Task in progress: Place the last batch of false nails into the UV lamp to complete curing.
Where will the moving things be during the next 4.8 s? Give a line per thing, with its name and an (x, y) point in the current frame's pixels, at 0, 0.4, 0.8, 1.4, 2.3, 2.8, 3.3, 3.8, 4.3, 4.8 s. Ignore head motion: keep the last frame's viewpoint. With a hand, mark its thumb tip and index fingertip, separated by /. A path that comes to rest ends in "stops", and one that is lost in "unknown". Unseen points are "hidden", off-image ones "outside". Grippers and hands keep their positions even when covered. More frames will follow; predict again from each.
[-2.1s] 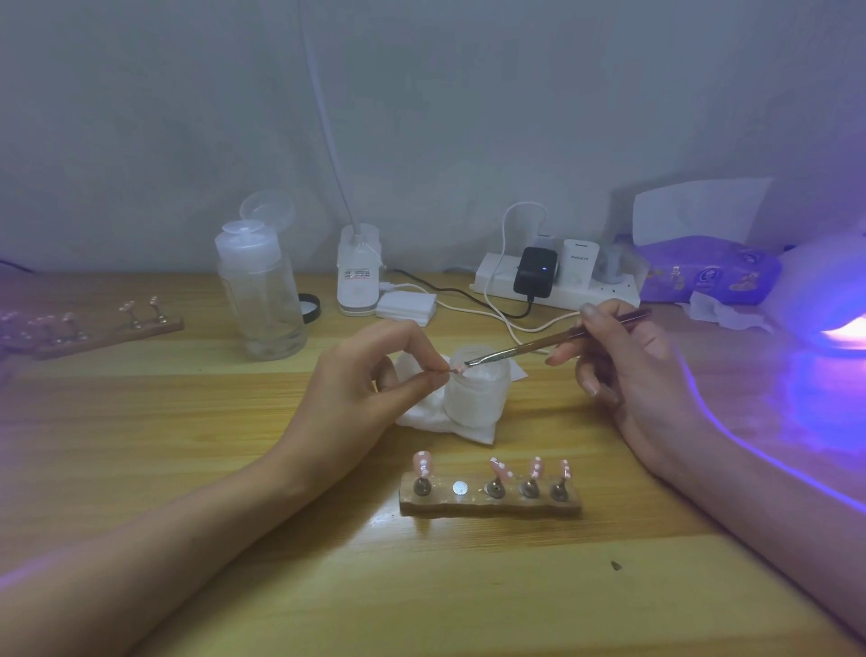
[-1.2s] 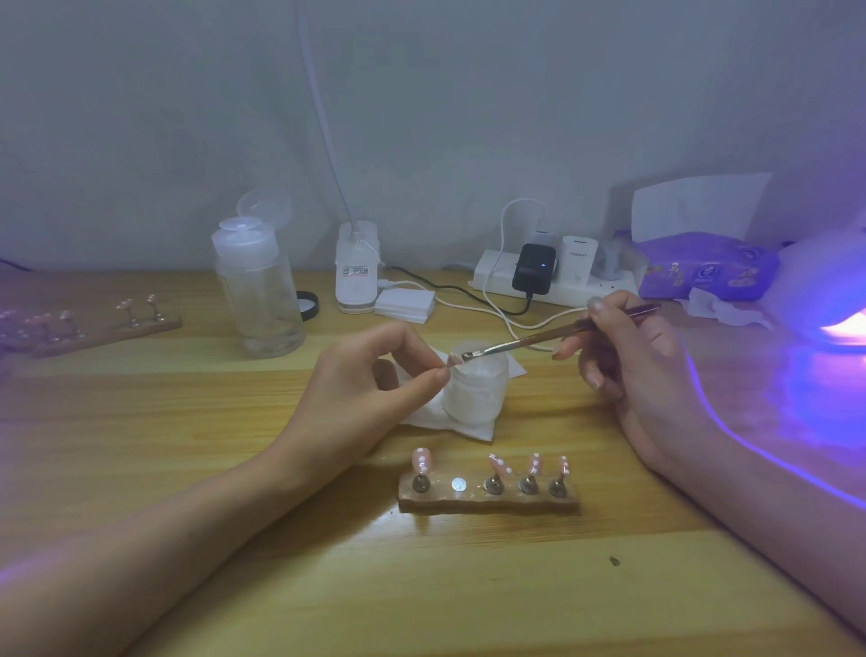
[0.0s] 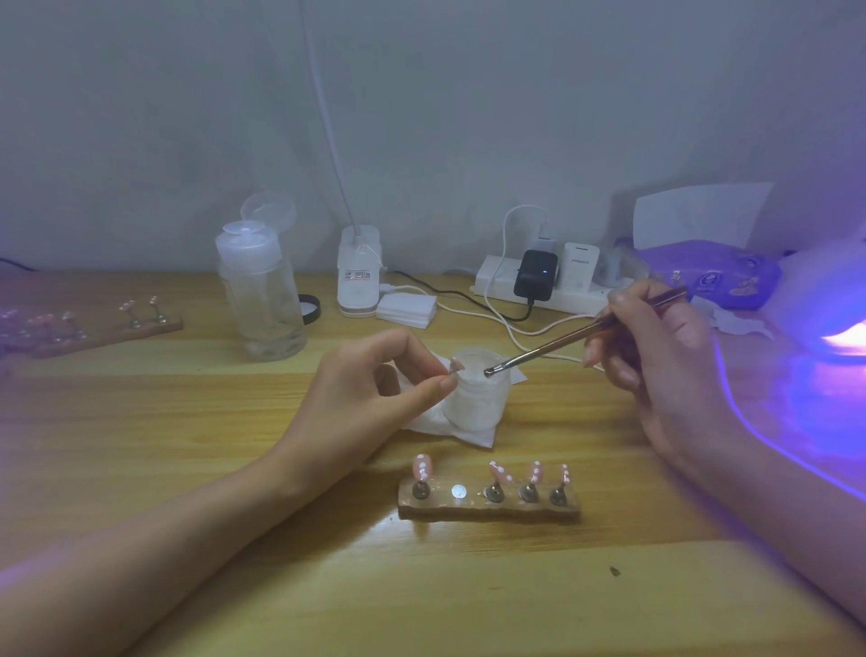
brown-handled nail brush: (586, 332) (612, 296) (630, 326) (617, 318) (610, 320) (606, 323) (598, 325) (594, 324) (589, 325) (579, 300)
pink false nail on metal stand: (455, 367) (454, 367) (453, 368) (432, 272) (447, 485) stops
pink false nail on metal stand: (495, 482) (495, 482) (495, 482) (495, 482) (495, 482) (495, 482) (472, 478) (485, 477) (504, 488) (475, 355)
left hand: (455, 384)/(438, 391) (454, 383)/(439, 390) (455, 385)/(439, 390) (444, 287)/(432, 286) (465, 501)/(461, 482) (445, 508)/(448, 483) (465, 501)/(478, 481) (500, 499)/(499, 468) (524, 475)/(501, 486) (477, 368)/(474, 362)
right hand: (613, 290)/(620, 315) (642, 269)/(647, 280) (650, 301)/(655, 288) (640, 312)/(639, 308) (636, 306)/(641, 312) (632, 303)/(636, 313) (628, 303)/(630, 314) (625, 303)/(631, 314) (624, 297)/(627, 315) (577, 255)/(590, 292)

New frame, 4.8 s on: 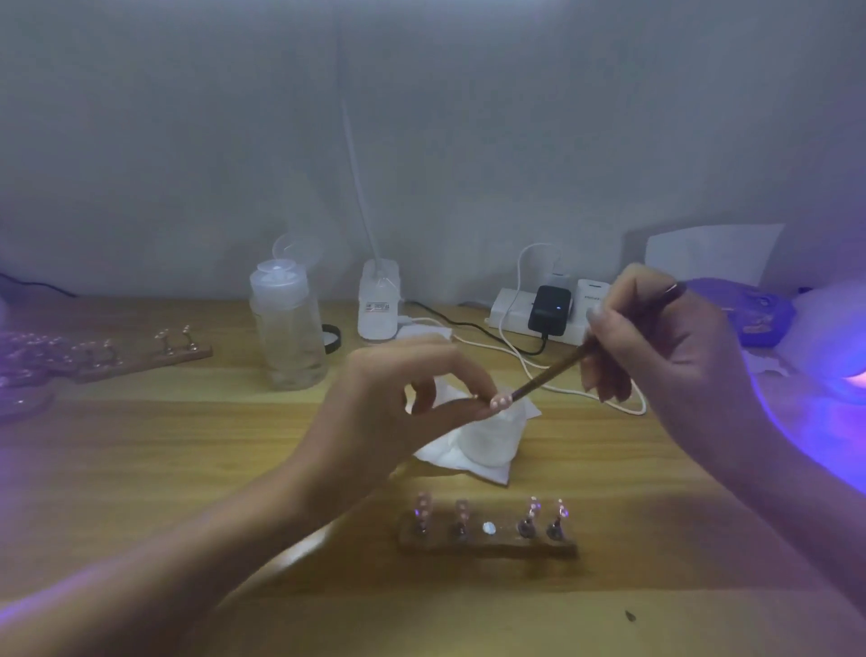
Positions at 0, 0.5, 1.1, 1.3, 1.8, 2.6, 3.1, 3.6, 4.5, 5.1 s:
brown-handled nail brush: (593, 345) (568, 361) (576, 371) (580, 377) (573, 373) (564, 377) (570, 374) stops
pink false nail on metal stand: (495, 402) (467, 390) (465, 397) (462, 394) (470, 402) stops
left hand: (495, 407)/(492, 404) (462, 398)/(464, 392) (461, 402)/(456, 397) (454, 398)/(453, 395) (461, 411)/(456, 411) (460, 413)/(454, 412) (460, 413)/(456, 410) (459, 416)/(456, 414) (469, 418)/(461, 418) (470, 418)/(463, 417)
right hand: (591, 303)/(603, 338) (576, 325)/(582, 352) (614, 339)/(595, 363) (605, 350)/(607, 366) (607, 347)/(594, 367) (597, 348)/(602, 375) (603, 345)/(604, 373) stops

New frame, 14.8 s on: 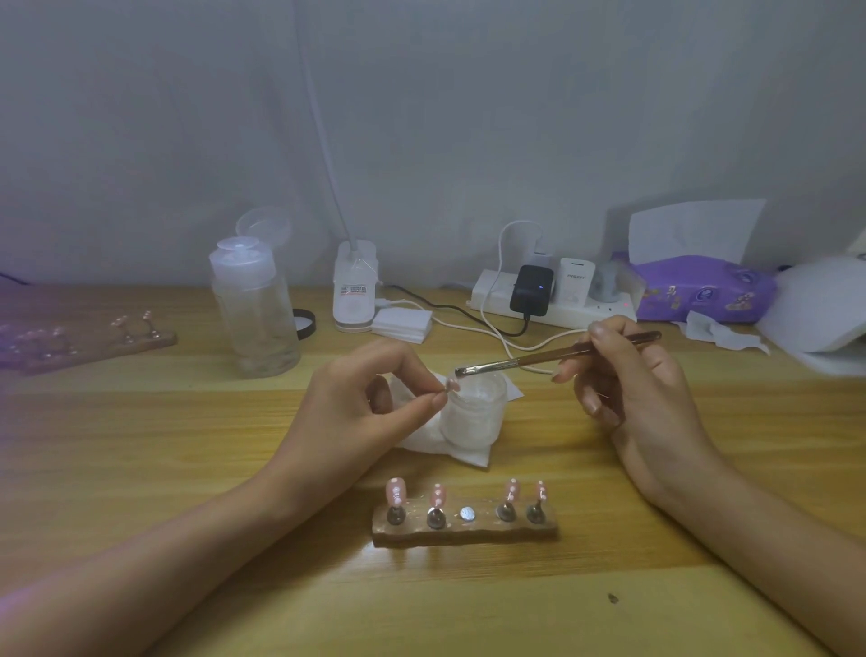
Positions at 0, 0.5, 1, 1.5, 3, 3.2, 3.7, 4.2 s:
brown-handled nail brush: (559, 354) (550, 360) (555, 364) (610, 338) (590, 352) (588, 353) (586, 350) (592, 345)
pink false nail on metal stand: (451, 386) (449, 385) (450, 387) (450, 389) (498, 481) (501, 514) (475, 498) (474, 501)
left hand: (441, 398)/(435, 404) (443, 399)/(433, 403) (440, 400)/(434, 401) (441, 401)/(434, 402) (513, 491)/(499, 477) (519, 527)/(504, 508) (499, 513)/(494, 482) (532, 518)/(522, 507)
right hand: (588, 323)/(590, 348) (582, 323)/(584, 349) (581, 331)/(580, 355) (637, 305)/(636, 326) (629, 325)/(626, 329) (625, 324)/(622, 332) (626, 320)/(624, 332) (638, 309)/(634, 329)

